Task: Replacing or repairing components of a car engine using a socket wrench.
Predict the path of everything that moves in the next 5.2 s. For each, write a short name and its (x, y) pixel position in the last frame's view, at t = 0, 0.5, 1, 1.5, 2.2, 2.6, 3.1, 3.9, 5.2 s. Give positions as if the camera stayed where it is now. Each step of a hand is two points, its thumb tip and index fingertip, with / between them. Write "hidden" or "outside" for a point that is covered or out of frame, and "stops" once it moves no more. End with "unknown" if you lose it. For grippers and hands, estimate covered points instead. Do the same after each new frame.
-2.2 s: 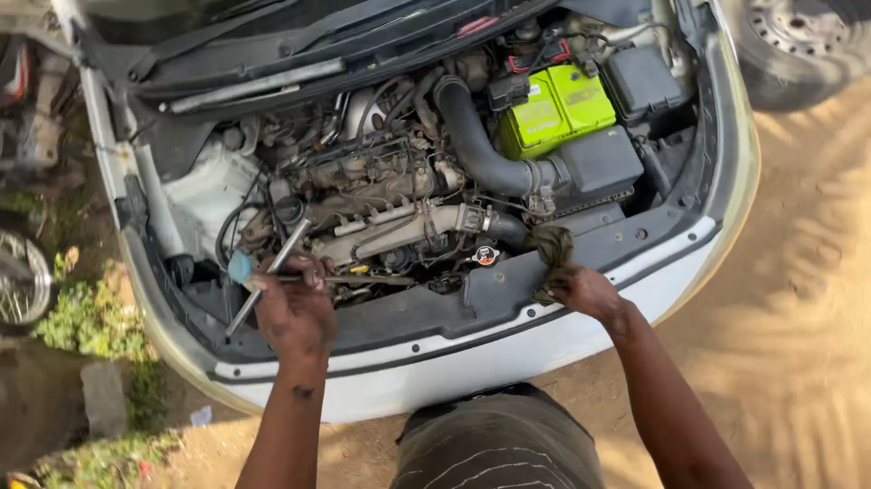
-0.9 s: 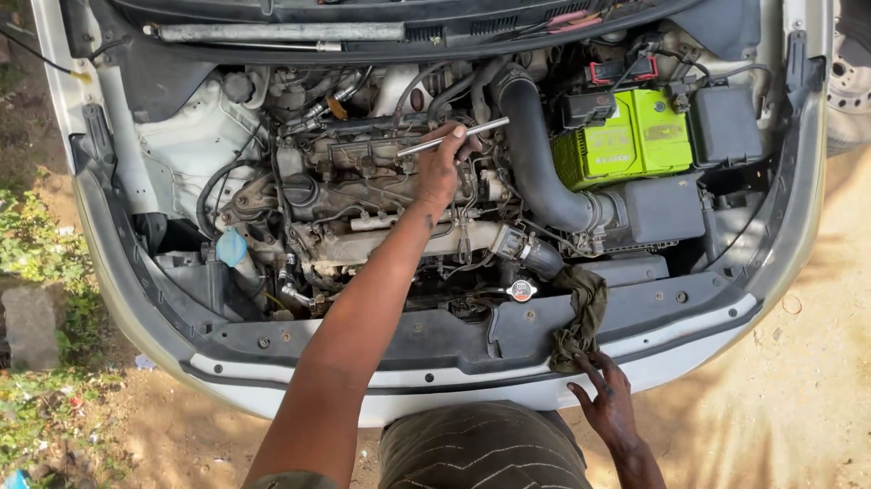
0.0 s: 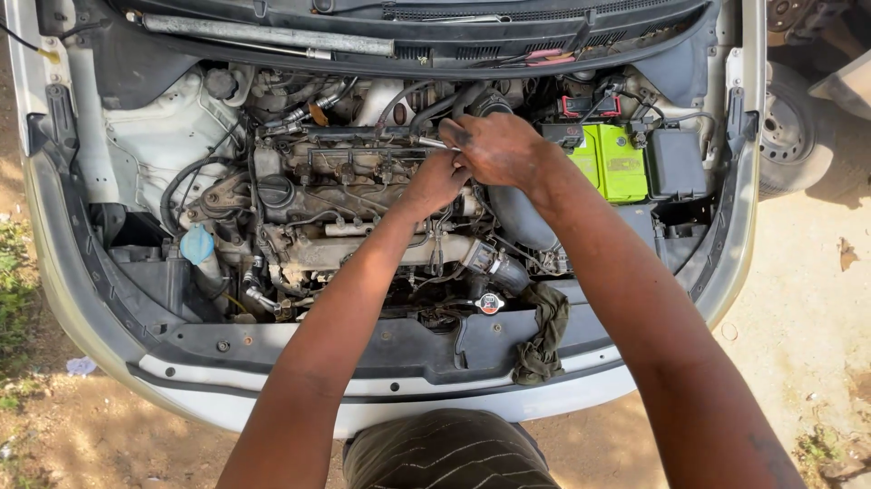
metal T-handle socket wrench: (457, 152) (455, 144) (460, 142) (465, 144) (471, 151) (473, 153) (476, 151) (471, 144) (480, 155)
right hand: (460, 162)/(448, 131) (463, 157)/(454, 144) (460, 153)/(456, 140) (464, 150)/(494, 146) (473, 158)/(484, 140) (482, 160)/(471, 141) (477, 157)/(499, 145) (486, 152)/(455, 148) (487, 154)/(489, 139)

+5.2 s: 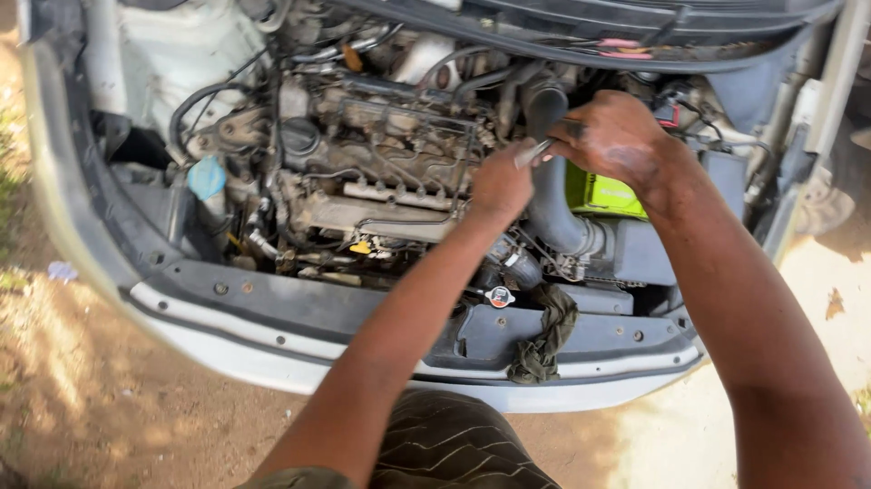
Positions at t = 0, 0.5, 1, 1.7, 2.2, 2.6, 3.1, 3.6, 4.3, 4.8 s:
metal T-handle socket wrench: (542, 149) (544, 143) (537, 145) (535, 149) (533, 144) (528, 142) (536, 146) (529, 142) (531, 149) (473, 161)
left hand: (524, 161)/(530, 158) (520, 172)/(529, 168) (501, 171)/(517, 166) (506, 170)/(525, 159) (498, 171)/(512, 174) (496, 170)/(507, 171) (498, 175)/(508, 175) (497, 172)/(505, 174) (489, 177)/(499, 180) (483, 181)/(493, 184)
right hand: (554, 151)/(558, 136) (588, 151)/(537, 137) (582, 144)/(539, 122) (545, 162)/(571, 144) (562, 149)/(535, 131) (557, 144)/(525, 131) (572, 146)/(538, 136) (565, 145)/(537, 134) (536, 156)/(575, 149) (589, 297)/(592, 283)

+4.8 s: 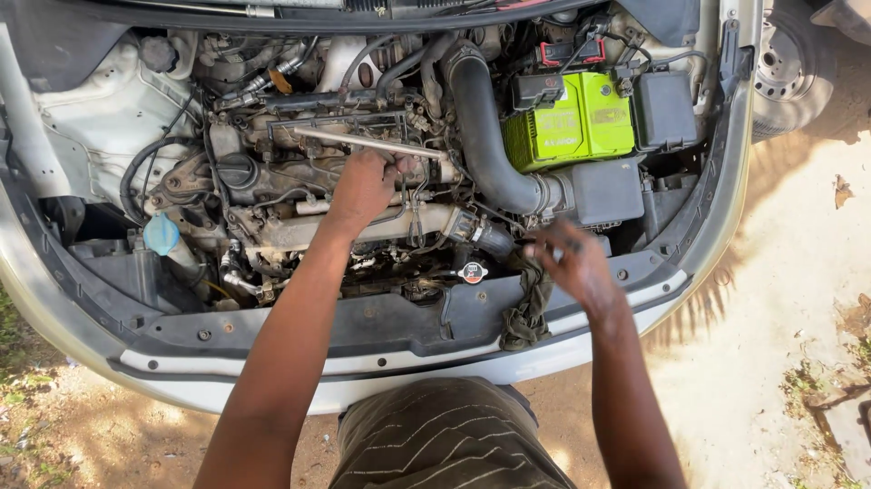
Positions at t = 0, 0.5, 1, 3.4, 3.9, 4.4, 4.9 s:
metal T-handle socket wrench: (377, 152) (403, 140) (405, 131) (424, 119) (412, 106) (421, 95) (443, 113)
left hand: (394, 168)/(404, 167) (401, 163)/(412, 161) (408, 160)/(410, 156) (434, 86)/(419, 97) (394, 67)/(396, 46) (428, 129)/(430, 121) (441, 142)/(445, 131)
right hand: (526, 250)/(527, 236) (530, 258)/(532, 237) (420, 132)/(412, 119) (432, 125)/(440, 123) (413, 115)/(422, 102) (412, 94)/(421, 74) (445, 114)/(445, 98)

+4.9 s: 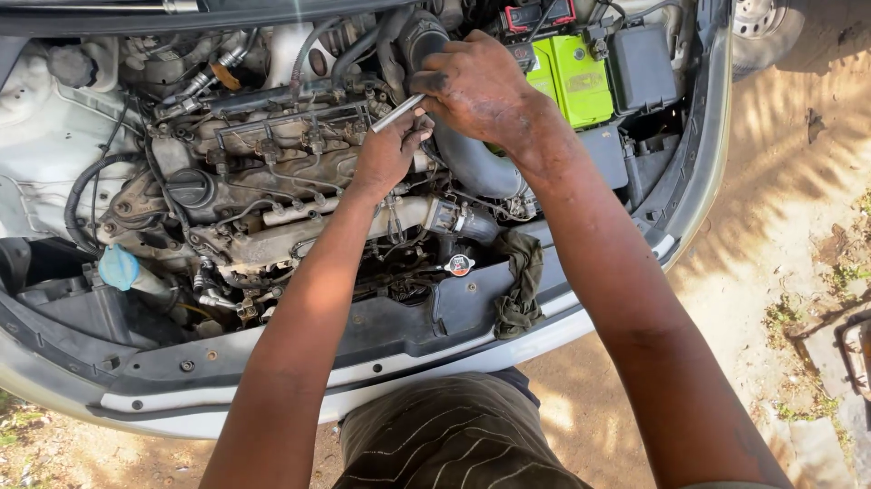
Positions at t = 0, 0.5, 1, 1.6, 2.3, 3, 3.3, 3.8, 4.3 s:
metal T-handle socket wrench: (423, 103) (421, 111) (416, 109) (412, 104) (380, 149) (407, 175) (342, 148) (373, 124) (400, 128)
left hand: (425, 134)/(429, 121) (422, 140)/(431, 125) (424, 139)/(428, 129) (422, 133)/(423, 125) (341, 118)/(347, 113) (361, 137)/(369, 134) (340, 130)/(344, 131) (396, 148)/(402, 141) (412, 151)/(417, 142)
right hand: (426, 106)/(425, 88) (432, 116)/(416, 95) (435, 106)/(422, 102) (431, 100)/(417, 90) (500, 220)/(503, 203) (487, 244)/(489, 223) (502, 247)/(504, 226) (474, 170)/(469, 129) (429, 123)/(408, 115)

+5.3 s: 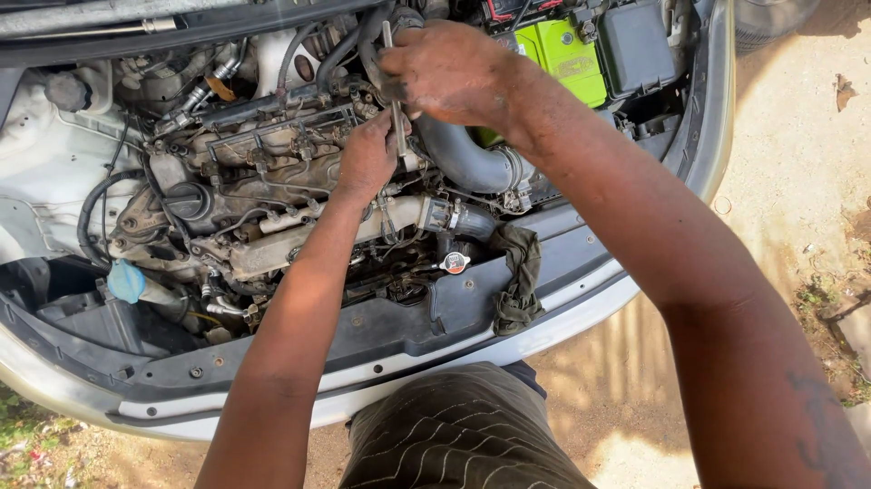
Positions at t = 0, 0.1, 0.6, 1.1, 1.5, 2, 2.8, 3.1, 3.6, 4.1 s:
left hand: (396, 138)/(404, 120) (398, 140)/(407, 118) (404, 135)/(408, 112) (400, 138)/(406, 119) (399, 137)/(404, 128) (402, 134)/(409, 130) (405, 134)/(410, 115) (404, 141)/(410, 115) (381, 116)/(376, 77) (427, 117)/(351, 53)
right hand: (414, 102)/(397, 84) (413, 103)/(420, 87) (426, 93)/(430, 92) (407, 111)/(367, 82) (419, 90)/(377, 77) (410, 91)/(377, 82) (414, 122)/(409, 89) (416, 114)/(404, 88) (415, 120)/(378, 85) (413, 120)/(386, 84)

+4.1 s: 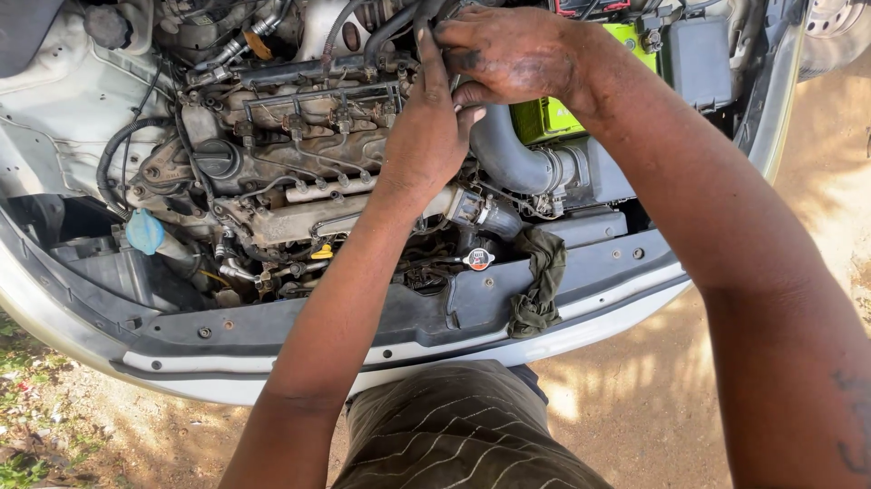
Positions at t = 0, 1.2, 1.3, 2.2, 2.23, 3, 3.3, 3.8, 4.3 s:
metal T-handle socket wrench: (455, 82) (454, 67) (452, 68) (442, 84) (438, 88) (394, 116) (394, 115) (373, 107) (371, 105)
left hand: (486, 110)/(420, 32) (459, 85)/(445, 83) (461, 87)/(445, 84) (430, 124)/(428, 88) (427, 128)/(426, 93) (382, 147)/(386, 132) (385, 145)/(388, 133) (384, 142)/(382, 125) (385, 144)/(383, 134)
right hand: (469, 110)/(447, 68) (462, 85)/(458, 54) (460, 84)/(457, 53) (458, 85)/(445, 62) (454, 90)/(440, 66) (402, 117)/(380, 103) (396, 117)/(375, 112) (371, 114)/(346, 97) (366, 113)/(338, 88)

